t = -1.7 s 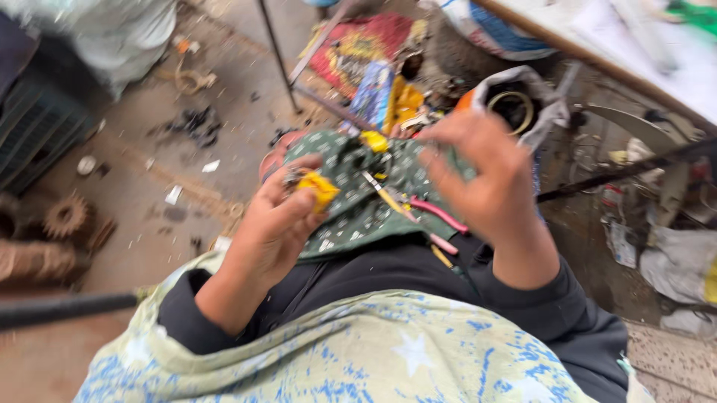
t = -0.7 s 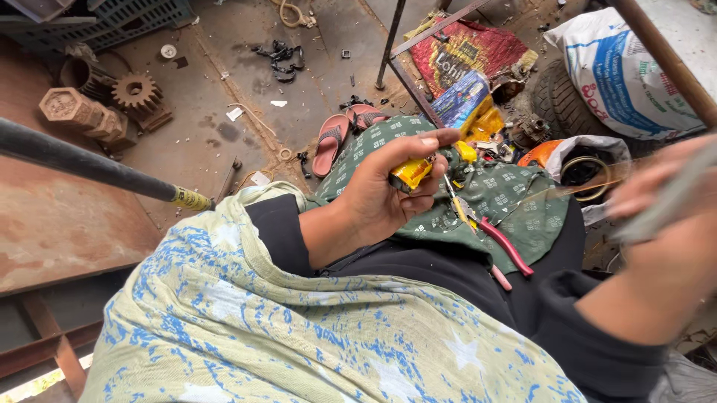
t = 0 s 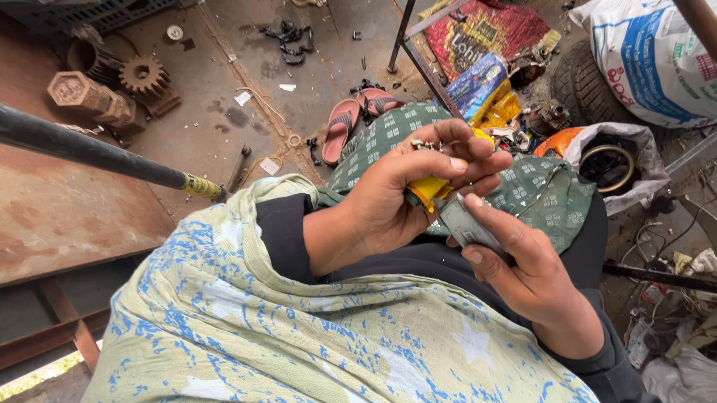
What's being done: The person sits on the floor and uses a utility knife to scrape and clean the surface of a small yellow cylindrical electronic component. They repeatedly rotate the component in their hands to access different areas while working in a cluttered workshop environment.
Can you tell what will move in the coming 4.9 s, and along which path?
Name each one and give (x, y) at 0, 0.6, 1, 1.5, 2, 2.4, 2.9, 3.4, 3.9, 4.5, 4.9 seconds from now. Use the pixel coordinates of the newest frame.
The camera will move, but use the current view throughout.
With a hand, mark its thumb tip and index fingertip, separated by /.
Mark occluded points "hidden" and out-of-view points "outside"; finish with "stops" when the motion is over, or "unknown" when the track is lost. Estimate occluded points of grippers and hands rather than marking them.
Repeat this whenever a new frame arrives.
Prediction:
yellow cylindrical electronic component: (429, 186) (395, 145) (410, 161) (420, 189) (417, 198) (416, 201) (424, 205) (420, 207) (419, 205) stops
grey utility knife: (473, 229) (456, 229) (470, 229) (454, 229) (450, 231) (448, 233) (451, 236) (454, 235) (454, 248) (444, 245) (452, 231)
left hand: (455, 165)/(469, 135) (411, 115)/(412, 113) (425, 125)/(432, 109) (425, 126)/(436, 162) (430, 139)/(424, 172) (430, 143)/(422, 175) (446, 153)/(435, 181) (440, 154)/(426, 184) (441, 154)/(426, 184) (436, 147)/(423, 175) (435, 146)/(424, 175)
right hand: (472, 254)/(469, 203) (435, 237)/(441, 211) (455, 238)/(460, 211) (436, 247)/(444, 207) (432, 250)/(436, 214) (430, 253)/(429, 212) (437, 255)/(427, 213) (425, 251)/(436, 209) (437, 249)/(417, 223) (427, 258)/(418, 252) (428, 247)/(432, 221)

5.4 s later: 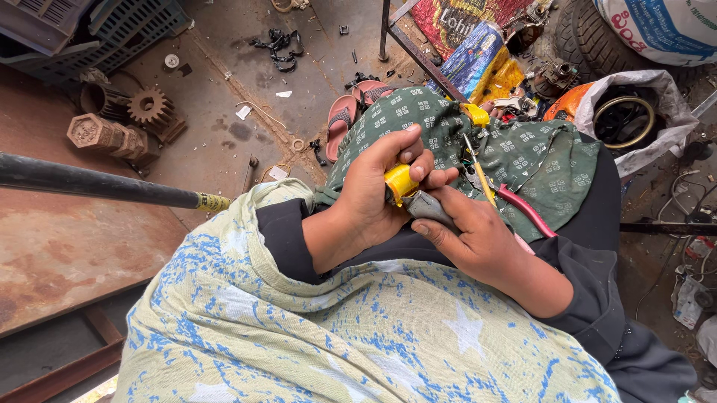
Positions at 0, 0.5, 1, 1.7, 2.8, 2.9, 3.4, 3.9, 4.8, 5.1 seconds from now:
yellow cylindrical electronic component: (400, 182) (404, 185) (401, 187) (401, 184) (403, 168) (402, 167) (402, 172) stops
grey utility knife: (431, 210) (435, 213) (439, 232) (434, 233) (437, 232) (430, 215) (430, 207) stops
left hand: (411, 125)/(403, 157) (421, 128)/(408, 161) (416, 131)/(408, 165) (408, 129)/(412, 158) (401, 111)/(410, 145) (402, 109)/(405, 144) (408, 114)/(404, 147) (411, 113)/(406, 147) stops
right hand: (419, 229)/(421, 204) (423, 229)/(418, 190) (426, 230)/(410, 224) (422, 231)/(408, 227) (429, 213)/(415, 225) (417, 213)/(411, 213) (418, 220)/(411, 196) (420, 220)/(414, 198) stops

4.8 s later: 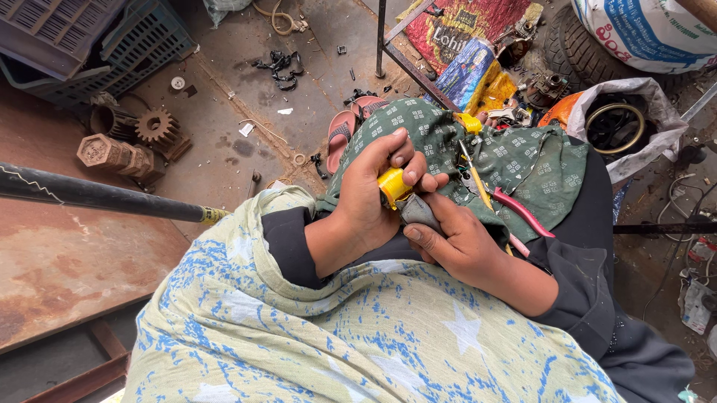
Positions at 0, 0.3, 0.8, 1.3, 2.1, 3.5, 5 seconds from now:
grey utility knife: (422, 217) (423, 218) (425, 220) (424, 220) (430, 232) (422, 228) (420, 227)
left hand: (398, 131)/(394, 160) (399, 131)/(396, 161) (404, 135)/(401, 171) (391, 134)/(395, 167) (392, 127)/(393, 162) (378, 122)/(385, 155) (388, 126)/(394, 161)
right hand: (411, 230)/(406, 211) (410, 231)/(406, 212) (415, 237)/(407, 186) (410, 233)/(420, 173) (419, 232)/(407, 227) stops

